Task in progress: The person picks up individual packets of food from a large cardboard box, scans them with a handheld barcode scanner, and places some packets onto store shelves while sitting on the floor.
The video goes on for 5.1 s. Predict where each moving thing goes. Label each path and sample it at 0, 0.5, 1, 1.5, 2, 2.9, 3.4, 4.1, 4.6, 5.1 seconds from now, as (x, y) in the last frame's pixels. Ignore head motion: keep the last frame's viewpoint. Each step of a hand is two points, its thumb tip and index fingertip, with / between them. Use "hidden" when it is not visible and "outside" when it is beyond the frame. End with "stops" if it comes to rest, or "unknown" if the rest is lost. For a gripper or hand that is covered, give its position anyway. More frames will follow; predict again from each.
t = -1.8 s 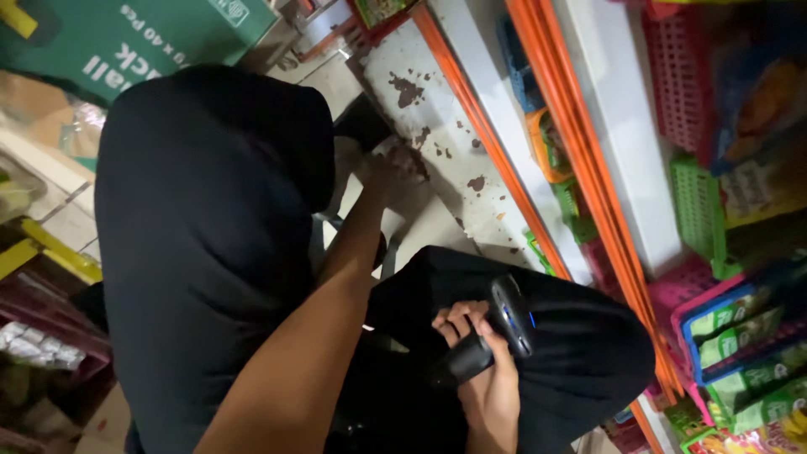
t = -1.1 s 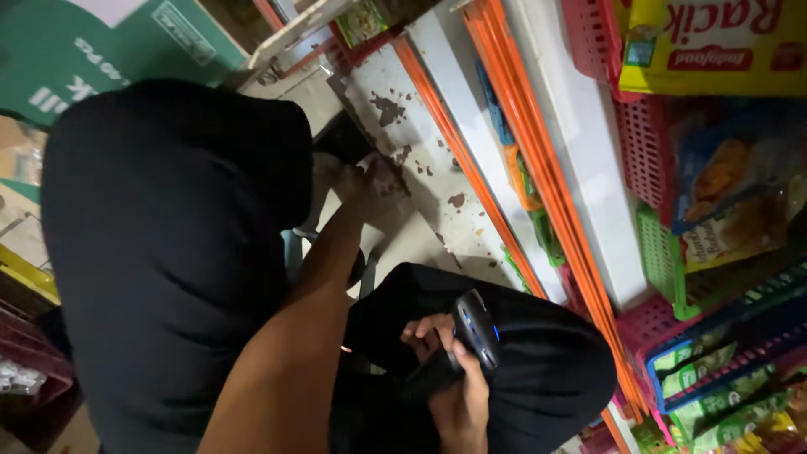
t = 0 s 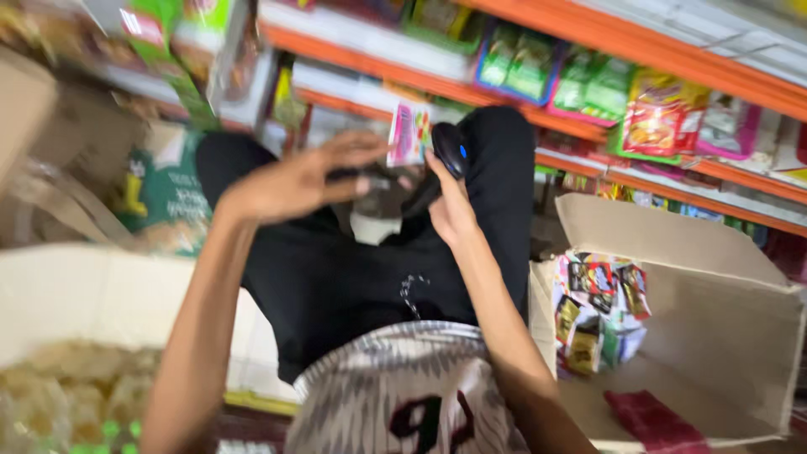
black handheld barcode scanner: (446, 154) (561, 200) (663, 275) (646, 267) (615, 241) (554, 324) (608, 343) (629, 277) hidden hidden
pink Nutrijell packet: (409, 134) (495, 204) (603, 262) (548, 240) (573, 212) (540, 250) (561, 270) (589, 229) hidden hidden
left hand: (365, 188)/(389, 148) (452, 248)/(461, 200) (481, 225)/(493, 209) (487, 232)/(498, 227) (557, 256)/(567, 208) (532, 226)/(536, 235) (560, 248)/(545, 253) (590, 211)/(603, 153) unknown
right hand: (430, 158)/(432, 143) (522, 212)/(539, 189) (609, 265)/(620, 257) (586, 257)/(599, 248) (583, 244)/(603, 225) (558, 356)/(564, 336) (591, 366)/(612, 331) (582, 271)/(596, 253) unknown

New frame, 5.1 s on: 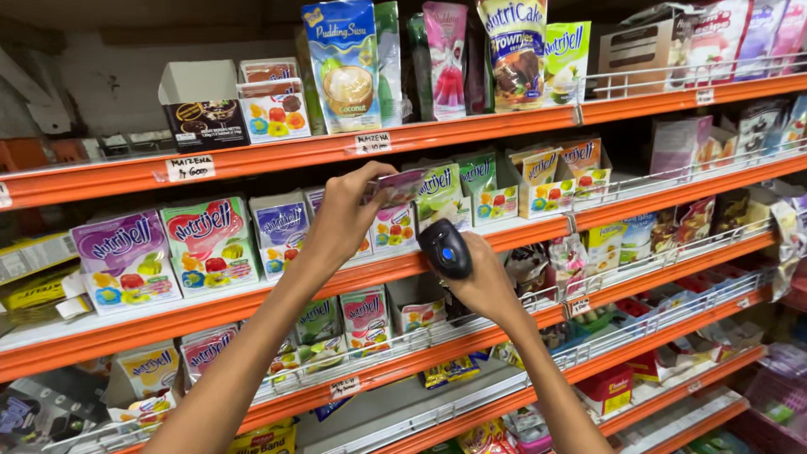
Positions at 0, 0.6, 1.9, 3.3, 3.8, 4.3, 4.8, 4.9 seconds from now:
black handheld barcode scanner: (445, 250) (453, 262) outside outside outside outside outside outside
pink Nutrijell packet: (397, 188) (395, 204) hidden hidden hidden hidden hidden hidden
left hand: (392, 190)/(392, 171) (388, 199)/(385, 185) outside outside outside outside outside outside
right hand: (440, 266)/(447, 247) (443, 274)/(452, 240) outside outside outside outside outside outside

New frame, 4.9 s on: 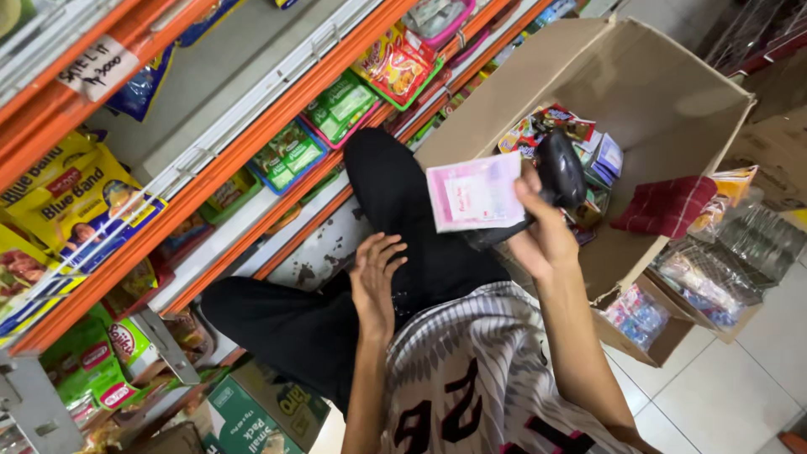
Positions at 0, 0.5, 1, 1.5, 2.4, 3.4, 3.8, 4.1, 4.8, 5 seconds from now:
black handheld barcode scanner: (557, 172) (484, 168) (415, 198) (405, 223) (429, 167) (444, 68) hidden hidden hidden hidden
pink Nutrijell packet: (475, 192) (417, 189) (358, 194) (346, 203) (345, 254) (295, 114) hidden hidden hidden hidden
left hand: (359, 257)/(385, 234) (334, 247)/(356, 220) (345, 233)/(320, 189) (346, 227)/(353, 207) (356, 241)/(329, 196) (225, 130)/(197, 92) unknown
right hand: (512, 189)/(525, 186) (431, 188)/(447, 179) (383, 218)/(395, 201) (396, 248)/(400, 238) (397, 196)/(397, 172) (361, 133)/(374, 90) unknown

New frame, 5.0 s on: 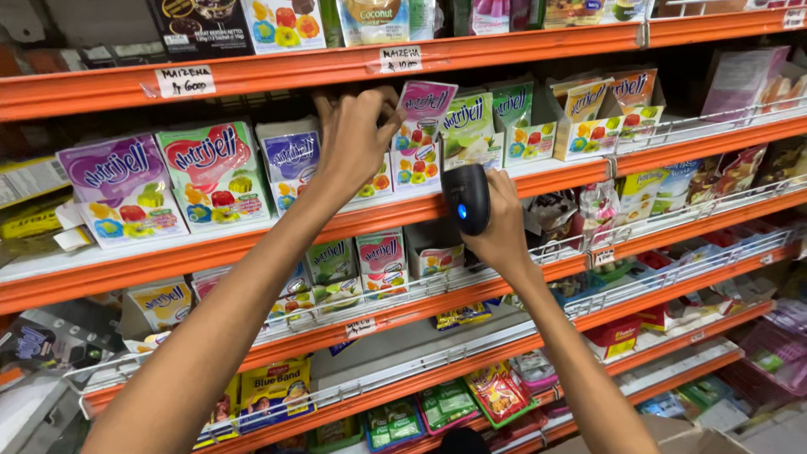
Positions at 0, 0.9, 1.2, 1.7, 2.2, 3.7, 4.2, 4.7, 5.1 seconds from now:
black handheld barcode scanner: (465, 198) (469, 213) (471, 214) (473, 216) (605, 423) outside outside outside outside
pink Nutrijell packet: (422, 120) (416, 117) (411, 142) (411, 132) hidden hidden hidden hidden hidden
left hand: (408, 111)/(401, 112) (394, 126)/(388, 119) (400, 145)/(384, 122) (432, 178)/(436, 145) (486, 244)/(500, 215) outside outside outside outside
right hand: (461, 216)/(468, 194) (453, 217)/(462, 199) (454, 216)/(463, 198) (454, 218)/(463, 200) outside/(607, 443) outside outside outside outside

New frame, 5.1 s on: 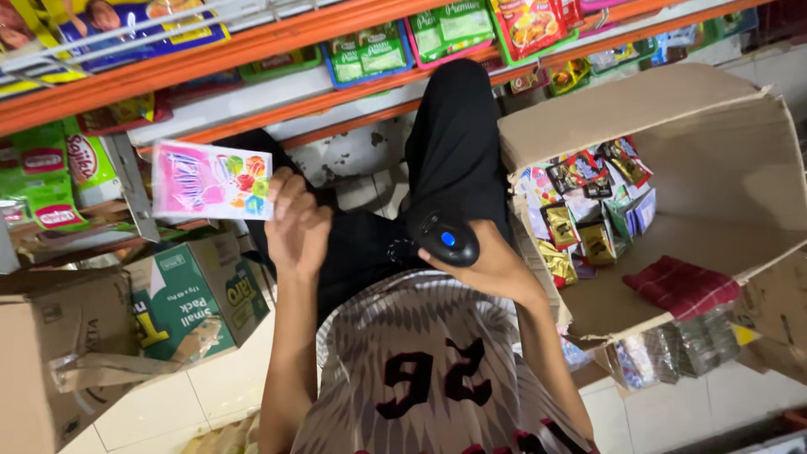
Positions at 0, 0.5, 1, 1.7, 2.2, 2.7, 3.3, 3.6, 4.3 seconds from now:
black handheld barcode scanner: (443, 236) (435, 255) (436, 254) (435, 255) (472, 239) (511, 131) hidden hidden hidden
pink Nutrijell packet: (213, 182) (389, 182) (375, 190) (371, 194) (360, 170) (418, 164) hidden hidden hidden
left hand: (303, 176)/(320, 172) (362, 179)/(358, 189) (364, 186)/(358, 198) (363, 189)/(356, 202) (334, 163)/(337, 163) (390, 142)/(381, 127) unknown
right hand: (423, 255)/(433, 249) (465, 278)/(455, 258) (463, 277)/(457, 260) (463, 275)/(455, 259) (455, 256)/(466, 240) (448, 169)/(470, 113) unknown

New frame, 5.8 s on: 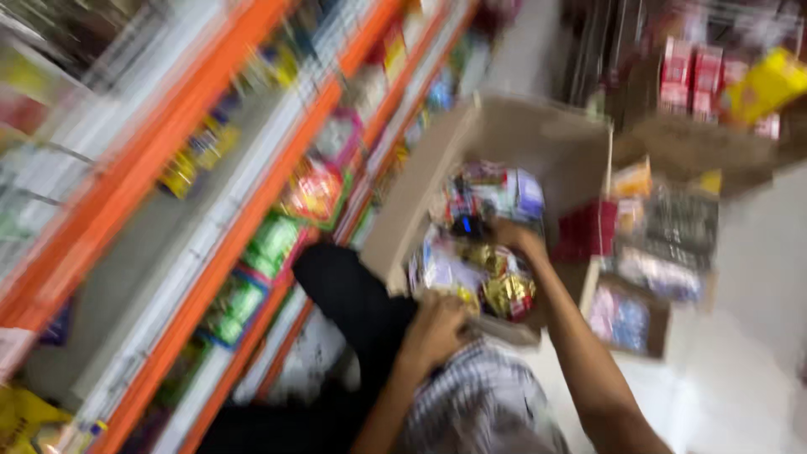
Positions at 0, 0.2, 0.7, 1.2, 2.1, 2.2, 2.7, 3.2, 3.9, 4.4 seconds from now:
black handheld barcode scanner: (470, 226) (454, 220) (431, 213) (433, 215) (504, 169) (517, 164) (463, 193) (465, 198) (473, 216) (370, 285)
purple Nutrijell packet: hidden hidden hidden hidden (473, 194) (473, 194) (473, 194) (473, 194) (413, 257) (250, 403)
left hand: (474, 330)/(466, 307) (462, 306)/(457, 286) (458, 292)/(455, 272) (460, 289)/(457, 268) (460, 288)/(457, 265) (460, 287)/(457, 264) (459, 288)/(456, 264) (455, 291)/(452, 266) (386, 264)/(392, 251) (281, 374)/(296, 362)
right hand: (473, 234)/(478, 223) (454, 239)/(461, 231) (431, 231)/(437, 219) (426, 232)/(431, 232) (479, 179)/(501, 168) (494, 173)/(513, 163) (468, 218)/(470, 196) (468, 220)/(474, 204) (439, 257)/(460, 239) (355, 322)/(369, 309)

